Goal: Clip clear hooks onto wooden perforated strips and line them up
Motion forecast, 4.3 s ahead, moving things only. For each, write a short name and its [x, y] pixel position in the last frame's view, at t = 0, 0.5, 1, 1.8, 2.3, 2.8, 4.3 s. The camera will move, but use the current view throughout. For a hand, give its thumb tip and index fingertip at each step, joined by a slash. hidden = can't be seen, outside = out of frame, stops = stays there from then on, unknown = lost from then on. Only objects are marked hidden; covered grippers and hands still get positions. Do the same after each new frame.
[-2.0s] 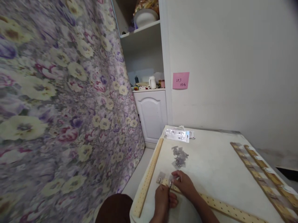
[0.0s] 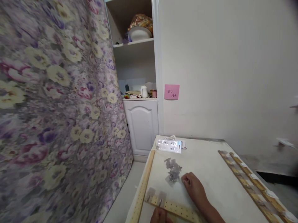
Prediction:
clear adhesive hook: hidden [176, 171] [183, 200] outside [181, 218] [174, 206] [175, 204]
right hand: [186, 181]/[183, 183] [179, 173]/[179, 174] [188, 205]/[190, 209] outside [187, 213]/[184, 211] [178, 201]/[174, 199] [179, 204]/[176, 198]

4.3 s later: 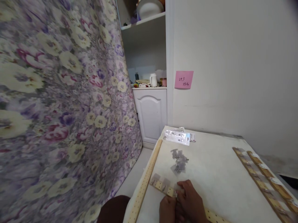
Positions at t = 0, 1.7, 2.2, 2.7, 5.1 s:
left hand: [178, 191]/[178, 203] [176, 191]/[177, 201] [175, 192]/[176, 201] [176, 191]/[176, 201] [191, 205]/[191, 213]

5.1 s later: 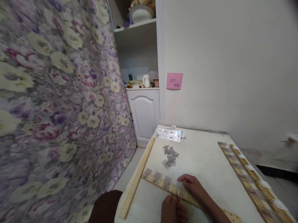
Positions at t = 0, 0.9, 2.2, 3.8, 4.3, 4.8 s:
clear adhesive hook: hidden hidden hidden [170, 158] [182, 164] [194, 180]
left hand: [178, 192]/[178, 200] [177, 192]/[181, 198] [178, 186]/[180, 197] unknown

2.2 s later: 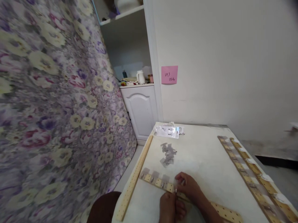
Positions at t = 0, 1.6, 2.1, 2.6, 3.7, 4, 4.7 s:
clear adhesive hook: hidden [168, 156] [179, 162] [192, 179] [193, 195] [195, 204] [193, 198]
right hand: [178, 188]/[176, 181] [172, 158]/[169, 158] [183, 160]/[183, 162] [195, 179]/[192, 179] [202, 192]/[196, 196] [202, 196]/[197, 199] [196, 192]/[192, 190]

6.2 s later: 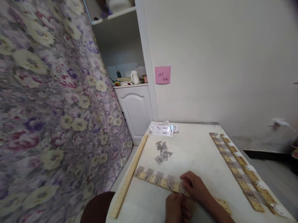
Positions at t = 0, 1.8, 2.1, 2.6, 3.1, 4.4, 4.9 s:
right hand: [186, 184]/[182, 180] [185, 188]/[181, 181] [185, 188]/[181, 179] [186, 182]/[183, 180] [198, 202]/[194, 189] [194, 199]/[192, 193] [193, 183]/[193, 182]

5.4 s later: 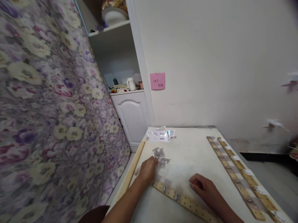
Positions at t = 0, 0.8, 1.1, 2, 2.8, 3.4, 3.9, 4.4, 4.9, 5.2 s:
clear adhesive hook: [157, 160] [182, 182] [188, 188] [193, 202] stops
left hand: [156, 165]/[158, 166] [180, 179]/[180, 177] [186, 191]/[183, 189] [193, 209]/[194, 213] [192, 208]/[195, 213] stops
right hand: [192, 186]/[192, 187] [187, 185]/[187, 184] [191, 184]/[189, 184] [196, 199]/[190, 194] stops

